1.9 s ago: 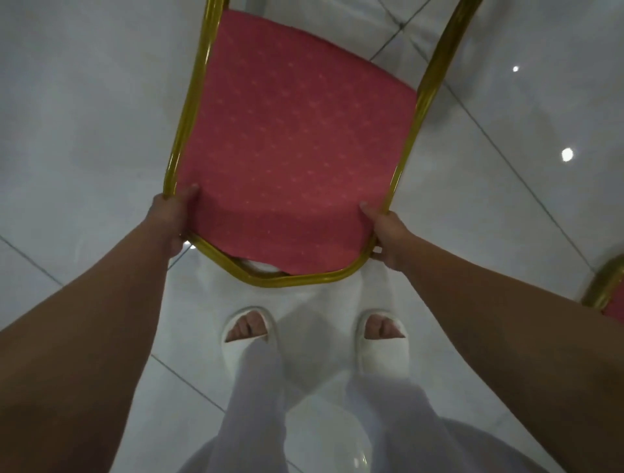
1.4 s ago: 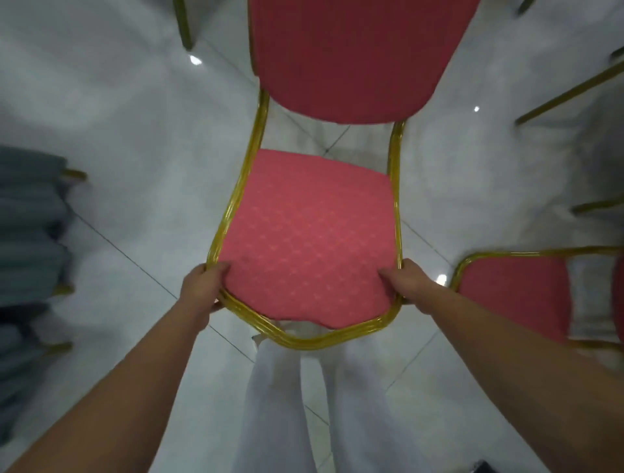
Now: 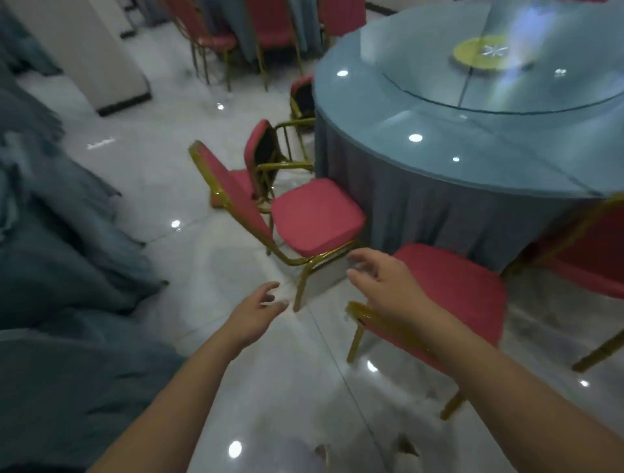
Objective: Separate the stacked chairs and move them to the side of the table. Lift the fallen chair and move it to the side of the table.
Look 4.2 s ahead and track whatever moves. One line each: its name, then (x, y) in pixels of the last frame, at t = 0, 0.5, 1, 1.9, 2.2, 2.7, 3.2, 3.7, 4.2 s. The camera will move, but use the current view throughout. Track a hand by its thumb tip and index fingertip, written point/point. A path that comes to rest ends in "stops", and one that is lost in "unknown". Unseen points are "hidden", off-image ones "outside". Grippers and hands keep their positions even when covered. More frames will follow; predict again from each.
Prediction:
red padded chair with gold frame: (252, 168) (252, 168) (252, 168) (252, 168) (252, 168) (252, 168) (252, 168) (247, 180) (230, 162)
left hand: (287, 299)/(282, 284) (145, 242)/(143, 237) (115, 193)/(115, 192) (93, 113)/(96, 114) (126, 90)/(130, 90) (161, 89)/(166, 92) (194, 128)/(196, 130) (234, 169)/(239, 168) (217, 153)/(220, 156)
right hand: (348, 271)/(342, 257) (186, 202)/(183, 192) (145, 185)/(151, 178) (121, 111)/(133, 111) (157, 103)/(167, 104) (177, 99)/(187, 104) (186, 149)/(189, 159) (223, 193)/(222, 204) (204, 179)/(205, 184)

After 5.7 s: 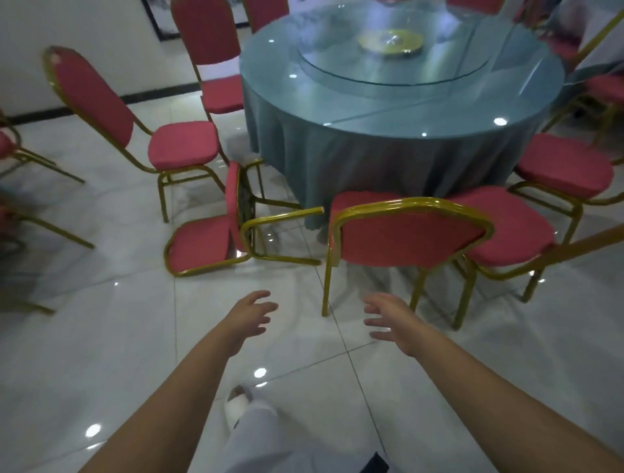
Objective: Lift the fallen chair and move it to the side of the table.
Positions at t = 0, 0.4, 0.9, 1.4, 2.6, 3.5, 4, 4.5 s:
red padded chair with gold frame: (229, 229) (229, 229) (229, 229) (229, 229) (233, 245) (176, 233) (192, 198) (208, 184)
left hand: (276, 304)/(273, 294) (136, 255)/(138, 250) (83, 208)/(88, 206) (85, 167)/(88, 166) (194, 225)/(193, 219) (84, 200)/(86, 203) (79, 135)/(90, 145) (87, 134)/(107, 114)
right hand: (363, 298)/(366, 298) (229, 239)/(239, 243) (175, 207)/(189, 213) (158, 176)/(167, 185) (194, 256)/(198, 269) (105, 239)/(121, 250) (110, 188)/(120, 198) (96, 150)/(123, 139)

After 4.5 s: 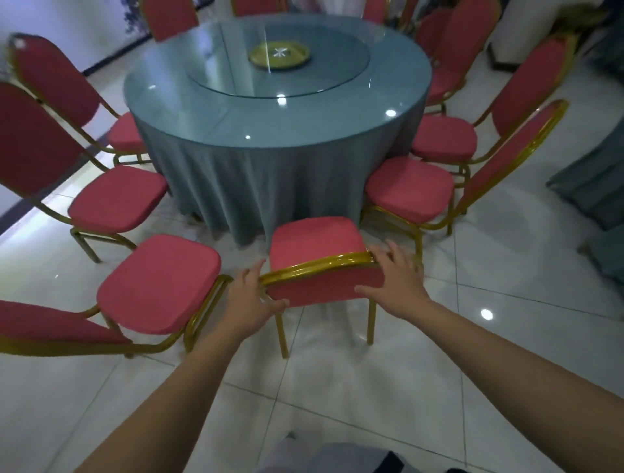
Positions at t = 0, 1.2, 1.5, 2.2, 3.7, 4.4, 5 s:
red padded chair with gold frame: (317, 261) (320, 223) stops
red padded chair with gold frame: (137, 293) (137, 293) (137, 293) (125, 293) (200, 238) (210, 222) (210, 220)
left hand: (288, 297)/(261, 260) (219, 251)/(196, 229) (78, 305)/(50, 284) outside (52, 210)/(53, 206) (77, 185)/(80, 182) outside
right hand: (354, 285)/(369, 244) (248, 214)/(244, 196) (130, 286)/(132, 255) outside (73, 214)/(91, 216) (104, 190)/(115, 189) outside/(12, 142)

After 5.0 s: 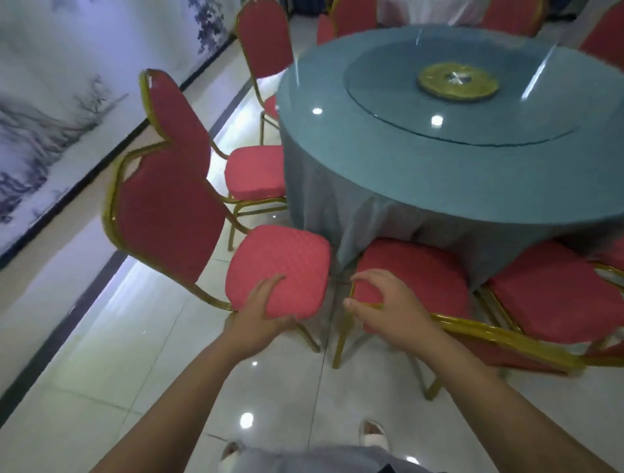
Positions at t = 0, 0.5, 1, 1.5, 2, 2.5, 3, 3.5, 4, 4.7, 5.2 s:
red padded chair with gold frame: (246, 258) (246, 258) (246, 258) (246, 258) (246, 258) (246, 258) (246, 258) (246, 258) (250, 260) (231, 252) (268, 227)
red padded chair with gold frame: (236, 164) (236, 164) (236, 164) (236, 164) (236, 164) (238, 157) (250, 138) stops
left hand: (297, 317)/(286, 274) (51, 296)/(38, 261) (11, 195)/(10, 176) (37, 133)/(39, 119) (110, 84)/(120, 67) (166, 79)/(174, 79) (183, 59)/(189, 62) (174, 42)/(193, 56) (151, 133)/(182, 132) (111, 161)/(120, 165) (157, 152)/(164, 154)
right hand: (344, 301)/(349, 279) (91, 279)/(117, 259) (95, 146)/(107, 138) (77, 112)/(93, 104) (120, 96)/(151, 92) (153, 92)/(164, 94) (173, 64)/(184, 74) (166, 66)/(183, 77) (137, 124)/(151, 141) (109, 171)/(115, 174) (157, 150)/(164, 159)

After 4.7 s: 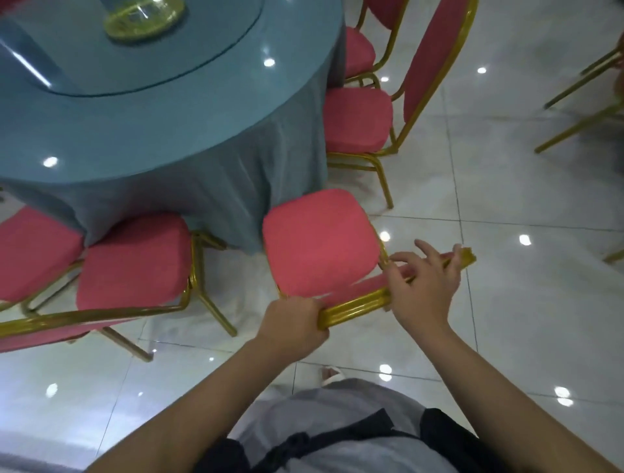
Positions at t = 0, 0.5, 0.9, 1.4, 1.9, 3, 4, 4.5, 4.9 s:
red padded chair with gold frame: (336, 263) (302, 224) (297, 208) outside stops
red padded chair with gold frame: (31, 256) (31, 256) (31, 256) (31, 256) (31, 256) (31, 256) outside outside outside
left hand: (327, 326)/(326, 315) (293, 261)/(296, 252) (294, 239)/(291, 210) (166, 315)/(150, 274) outside outside outside outside outside
right hand: (389, 260)/(386, 260) (343, 197)/(337, 210) (336, 164)/(343, 186) (207, 239)/(208, 211) outside outside outside outside outside

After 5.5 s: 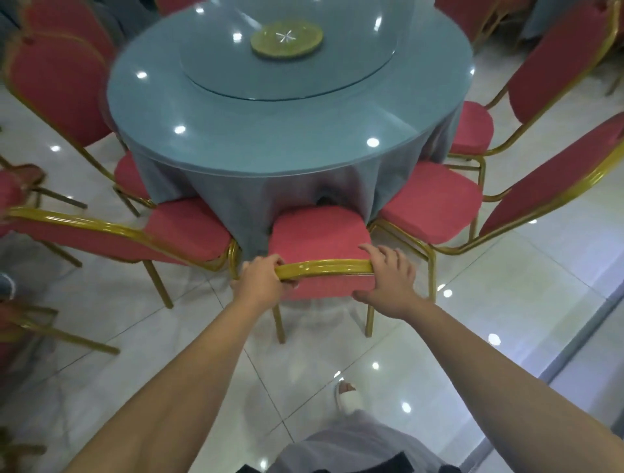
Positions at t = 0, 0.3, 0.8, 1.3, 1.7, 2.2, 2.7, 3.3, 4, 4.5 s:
red padded chair with gold frame: (164, 234) (164, 234) (164, 234) (164, 234) (158, 231) (170, 232) (172, 257) (179, 259) stops
left hand: (301, 282)/(289, 271) (283, 301)/(277, 256) (145, 304)/(120, 271) outside outside (5, 229)/(15, 225) outside outside/(15, 214) (40, 145)/(56, 140) outside
right hand: (350, 293)/(361, 245) (348, 283)/(356, 251) (193, 284)/(197, 246) (53, 281)/(79, 236) (71, 241)/(88, 222) (85, 238)/(88, 236) (48, 282)/(51, 272) outside/(37, 214) (29, 135)/(54, 134) outside/(9, 100)

